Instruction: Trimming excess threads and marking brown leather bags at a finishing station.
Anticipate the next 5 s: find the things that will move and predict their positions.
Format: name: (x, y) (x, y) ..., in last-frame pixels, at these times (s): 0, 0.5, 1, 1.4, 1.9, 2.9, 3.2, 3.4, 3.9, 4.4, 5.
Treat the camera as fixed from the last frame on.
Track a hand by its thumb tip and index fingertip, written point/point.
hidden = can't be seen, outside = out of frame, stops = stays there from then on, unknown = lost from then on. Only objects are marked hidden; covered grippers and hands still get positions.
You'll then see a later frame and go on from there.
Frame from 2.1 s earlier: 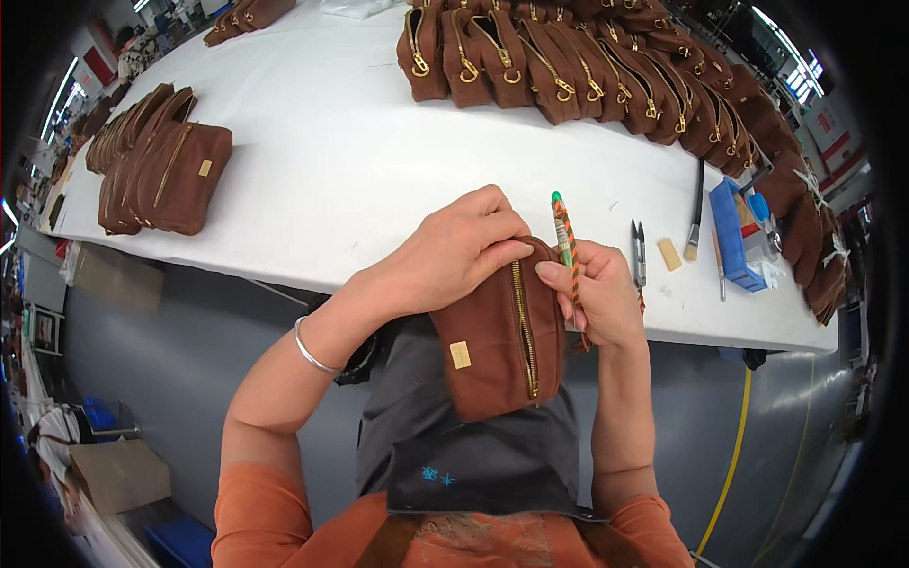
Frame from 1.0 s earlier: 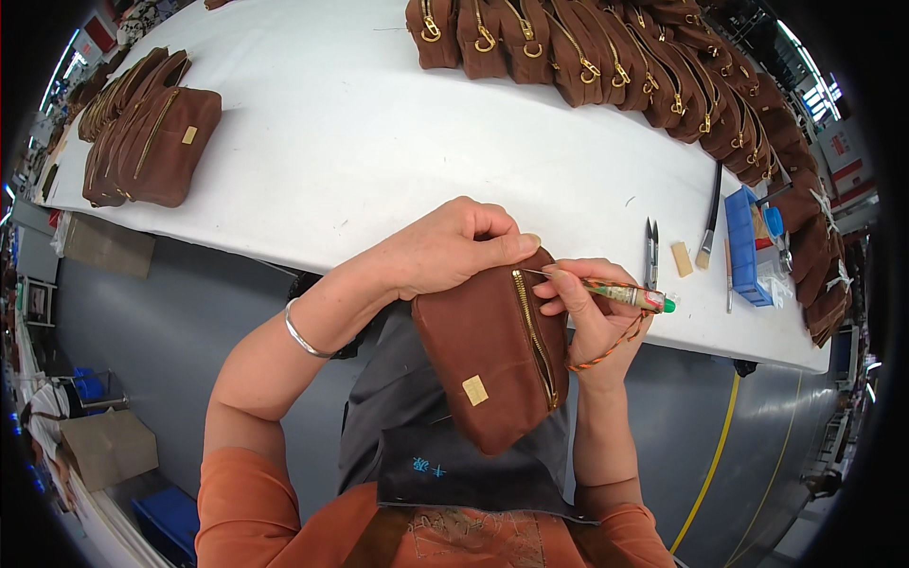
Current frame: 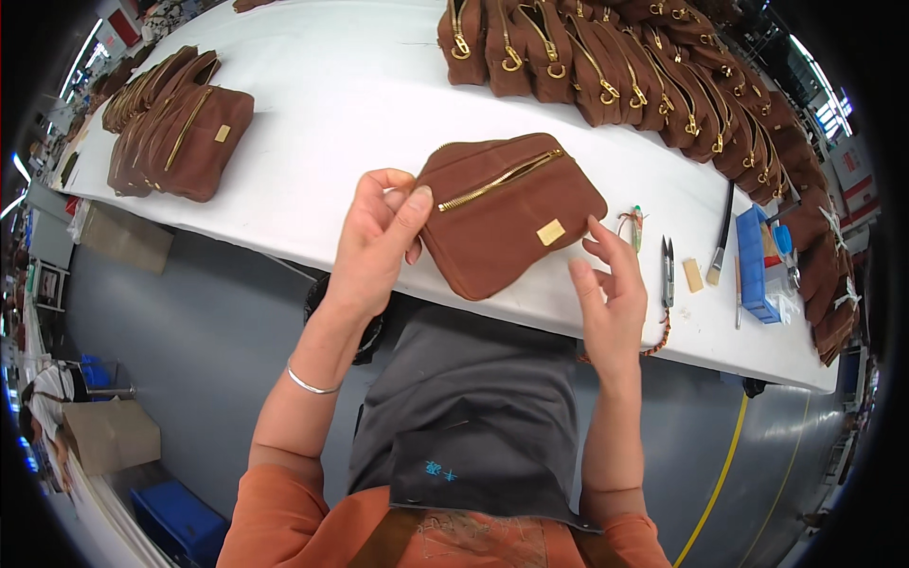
brown leather zippered pouch: (507, 213) (517, 231) (535, 235) (547, 229) (575, 226) (514, 314) (500, 312) (499, 317) (536, 335) (561, 339) (559, 342)
green-capped awl with braided cord: (636, 234) (636, 234) (636, 234) (636, 234) (636, 234) (636, 234) (636, 234) (636, 234) (675, 226) (656, 351) (652, 363)
left hand: (423, 190)/(414, 182) (447, 246)/(433, 190) (467, 275)/(450, 199) (459, 304)/(456, 247) (464, 255)/(459, 223) (518, 269)/(520, 224) (502, 268)/(508, 237) (476, 272)/(484, 246) (529, 311)/(534, 275) (563, 326)/(566, 292) (561, 330)/(568, 295)
right hand: (578, 260)/(595, 223) (561, 275)/(589, 228) (595, 242)/(614, 227) (597, 261)/(633, 210) (596, 267)/(680, 196) (573, 262)/(572, 215) (557, 265)/(563, 217) (579, 255)/(585, 223) (665, 255)/(670, 241) (611, 328)/(638, 328) (601, 334)/(629, 337)

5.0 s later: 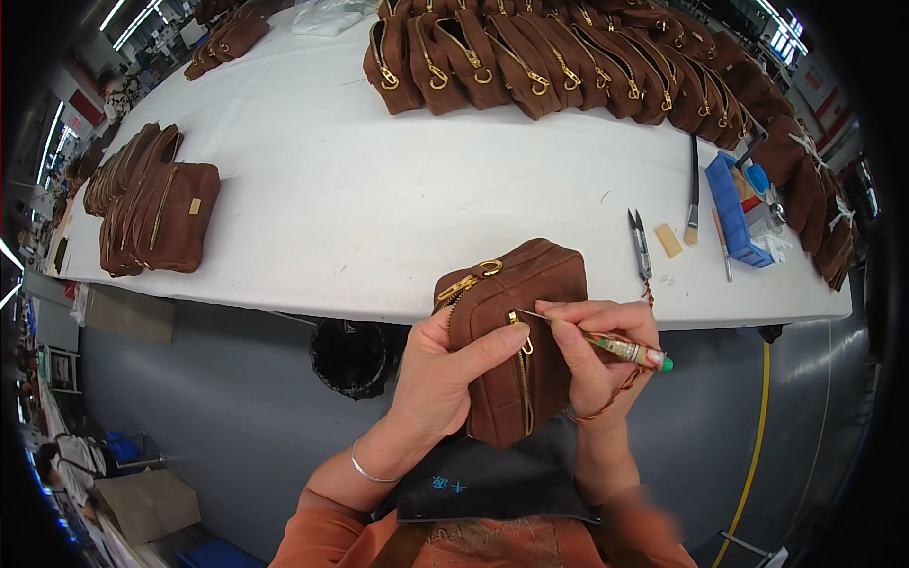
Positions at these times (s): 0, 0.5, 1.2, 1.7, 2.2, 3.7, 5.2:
brown leather zippered pouch: (516, 342) (515, 336) (524, 340) (528, 345) (528, 343) (542, 353) hidden
green-capped awl with braided cord: (614, 344) (578, 390) (633, 342) (630, 332) (632, 339) (656, 307) hidden
left hand: (515, 331)/(517, 296) (514, 319)/(522, 291) (516, 317)/(522, 289) (526, 329)/(530, 297) (529, 329)/(533, 298) (545, 344)/(553, 314) unknown
right hand: (557, 326)/(585, 323) (530, 331)/(547, 332) (581, 329)/(613, 328) (581, 321)/(605, 319) (579, 323)/(604, 320) (601, 315)/(620, 306) unknown

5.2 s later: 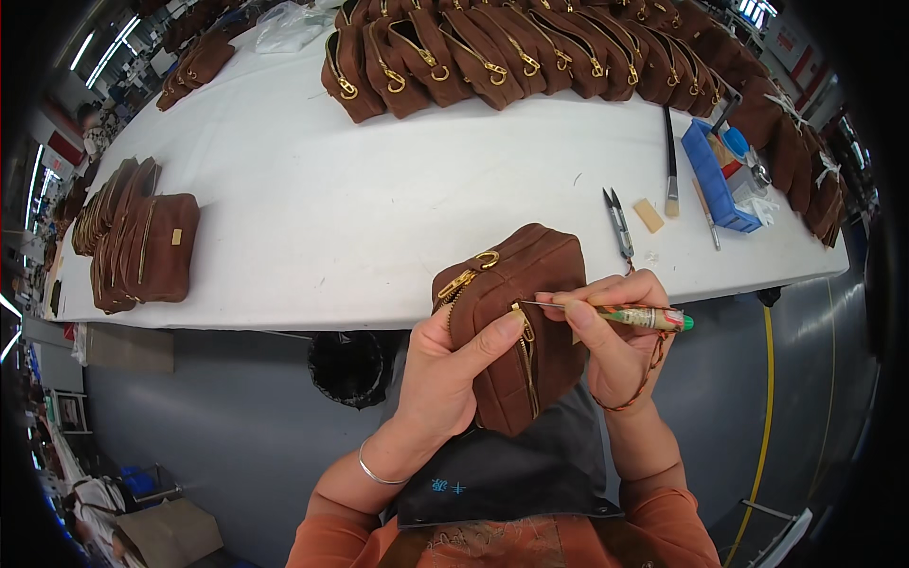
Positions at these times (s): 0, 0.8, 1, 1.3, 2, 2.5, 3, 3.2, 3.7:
brown leather zippered pouch: hidden (504, 330) (510, 337) (511, 337) (497, 336) (494, 348) (494, 348) (493, 346) (484, 334)
green-capped awl with braided cord: hidden (610, 348) (616, 309) (612, 302) (580, 369) (611, 314) (614, 322) (605, 349) (543, 397)

